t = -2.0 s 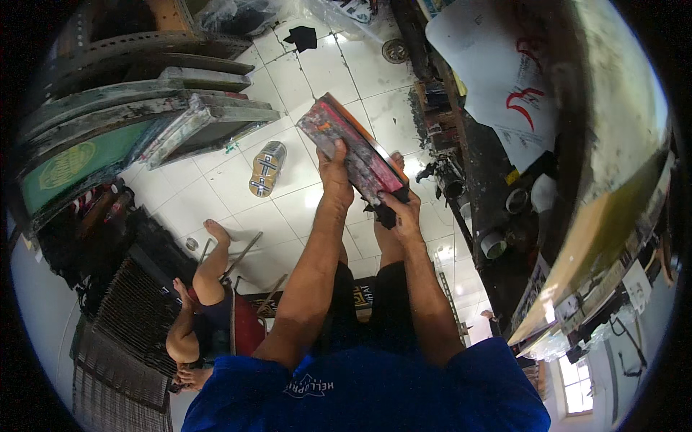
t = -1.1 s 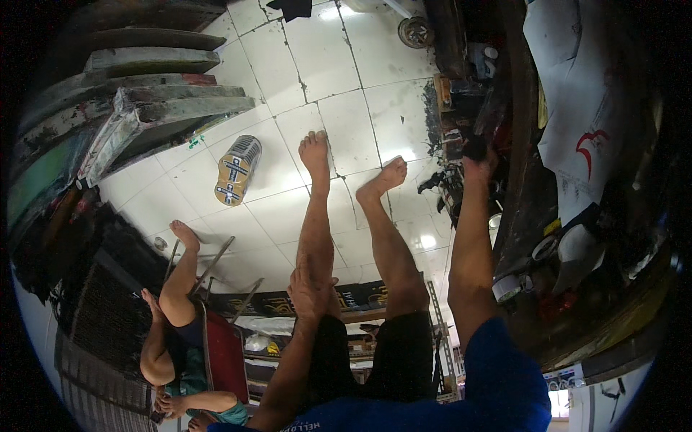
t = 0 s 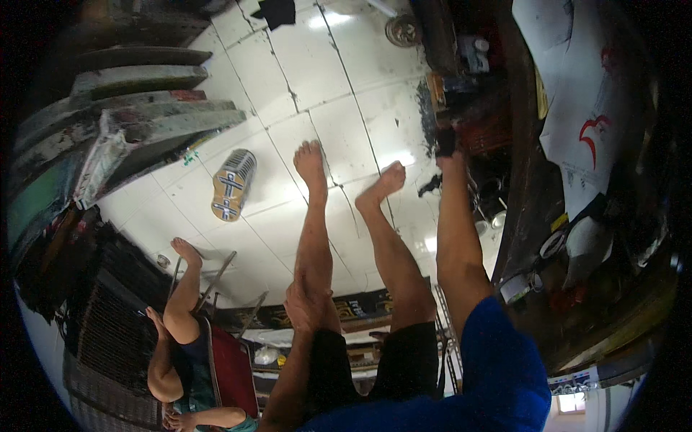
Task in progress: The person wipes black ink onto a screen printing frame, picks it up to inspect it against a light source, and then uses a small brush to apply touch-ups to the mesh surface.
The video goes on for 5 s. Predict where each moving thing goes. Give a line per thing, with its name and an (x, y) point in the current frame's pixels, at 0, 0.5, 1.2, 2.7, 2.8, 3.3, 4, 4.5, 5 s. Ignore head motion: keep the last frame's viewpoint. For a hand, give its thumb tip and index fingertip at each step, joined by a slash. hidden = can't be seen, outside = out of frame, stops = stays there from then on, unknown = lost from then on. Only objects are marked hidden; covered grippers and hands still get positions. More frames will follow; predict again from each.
black rag: (444, 140) (408, 77) (495, 357) (548, 386) (549, 382) stops
left hand: (328, 294)/(299, 269) (324, 285)/(296, 265) (251, 285)/(213, 256) unknown
right hand: (455, 135)/(451, 129) (419, 72)/(425, 64) (497, 362)/(512, 347) (567, 363)/(579, 358) (564, 362)/(576, 355) (557, 363)/(562, 354) (558, 364)/(560, 353) (558, 362)/(563, 352) (561, 366)/(566, 356)

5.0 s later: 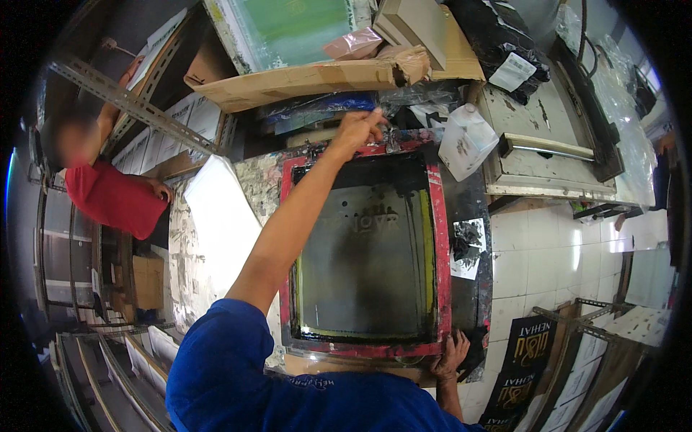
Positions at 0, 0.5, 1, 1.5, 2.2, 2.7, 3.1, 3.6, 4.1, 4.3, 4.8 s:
left hand: (377, 114)/(377, 128) (306, 150)/(314, 142) (311, 141)/(311, 142) (311, 137)/(303, 132) (299, 128)/(299, 147) (306, 138)/(295, 145) (318, 154)/(303, 135) (314, 148)/(303, 125) (403, 143)/(387, 123) (393, 144)/(386, 118) (268, 291)/(240, 282)

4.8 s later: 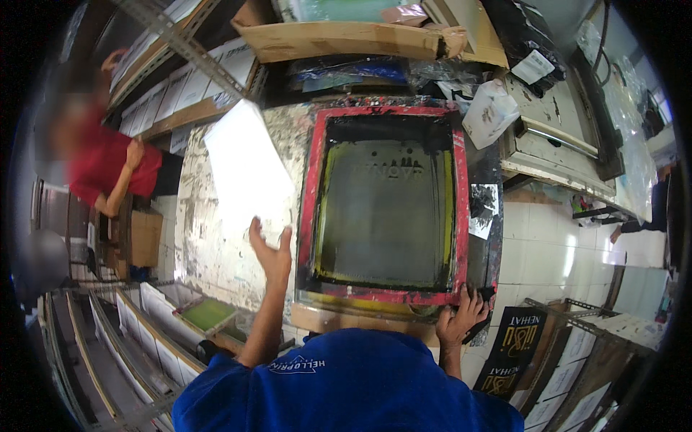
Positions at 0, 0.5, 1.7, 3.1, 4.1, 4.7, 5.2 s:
red screen printing frame: (385, 203) (390, 200) (292, 348) (320, 367) (327, 368) (324, 370) (322, 371)
open can of black ink: hidden hidden hidden (437, 262) (370, 281) (351, 291) (350, 293)
left hand: (289, 230)/(260, 220) (346, 282)/(358, 280) (289, 424)/(284, 418) (324, 413)/(324, 408) (330, 408)/(327, 403) (328, 405)/(324, 400) (328, 403)/(324, 400)
right hand: (448, 307)/(466, 288) (455, 225)/(469, 211) (349, 399)/(353, 385) (422, 290)/(440, 278) (374, 311)/(371, 293) (357, 316)/(348, 301) (356, 318)/(347, 302)

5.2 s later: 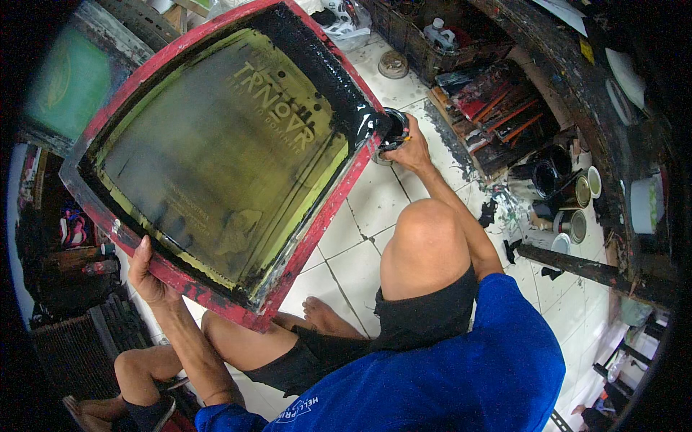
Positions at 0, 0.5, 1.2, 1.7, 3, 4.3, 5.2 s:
red screen printing frame: (222, 160) (216, 150) (207, 141) (206, 135) (223, 117) (212, 132) (201, 142)
open can of black ink: (390, 133) (389, 137) (378, 138) (372, 140) (368, 148) stops
small tan scraper card: hidden hidden hidden hidden hidden (514, 211) outside
left hand: (145, 240)/(146, 223) (139, 235)/(134, 209) (138, 252)/(113, 219) (140, 268)/(113, 242) (120, 249)/(99, 235) (131, 267)/(114, 245) (157, 269)/(116, 226)
right hand: (384, 153)/(403, 115) (380, 154)/(402, 120) (365, 156)/(389, 123) (358, 157)/(383, 124) (519, 212)/(524, 218) (512, 214)/(517, 209) (386, 2)/outside

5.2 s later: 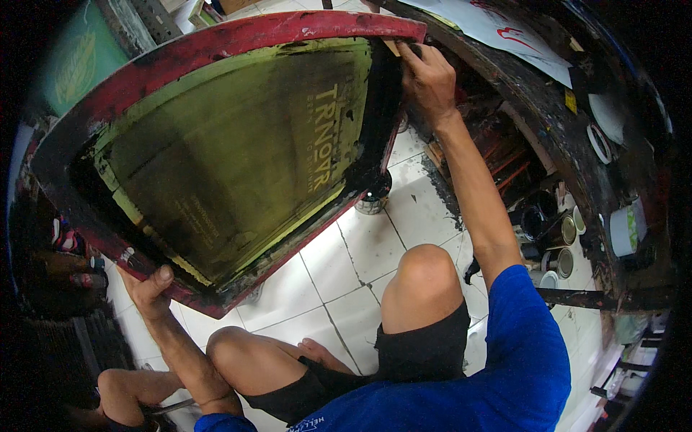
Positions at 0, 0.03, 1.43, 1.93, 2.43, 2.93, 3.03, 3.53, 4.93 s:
small tan scraper card: (394, 49) (392, 49) (370, 50) (364, 118) (353, 176) (373, 92) (371, 121) (370, 136) (370, 177)
left hand: (168, 270)/(126, 218) (168, 270)/(126, 218) (168, 266)/(132, 214) (168, 265)/(131, 215) (164, 265)/(128, 222) (167, 267)/(126, 219) (165, 266)/(127, 218) (166, 267)/(129, 218) (179, 281)/(149, 236)
right hand: (409, 62)/(401, 43) (408, 62)/(398, 43) (394, 67)/(378, 47) (387, 133)/(371, 111) (373, 184)/(357, 169) (393, 112)/(378, 90) (387, 143)/(374, 120) (388, 154)/(374, 136) (386, 187)/(365, 184)

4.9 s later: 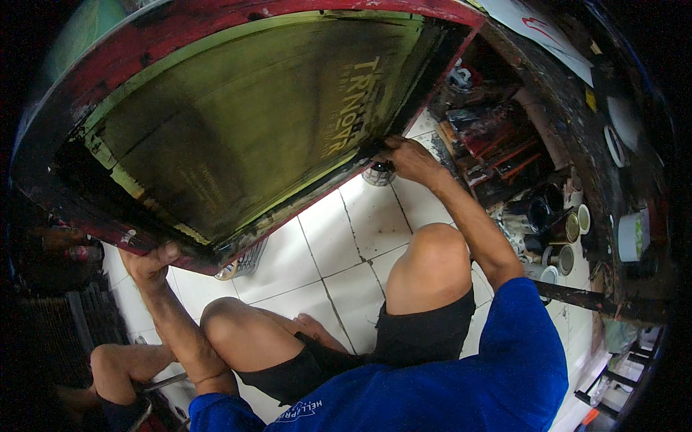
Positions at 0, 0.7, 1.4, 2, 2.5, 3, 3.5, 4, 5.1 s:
left hand: (174, 244)/(146, 196) (180, 250)/(161, 219) (180, 255)/(150, 203) (177, 250)/(148, 197) (176, 248)/(143, 192) (177, 247)/(146, 196) (174, 247)/(145, 194) (170, 241)/(141, 191) (165, 231)/(148, 192)

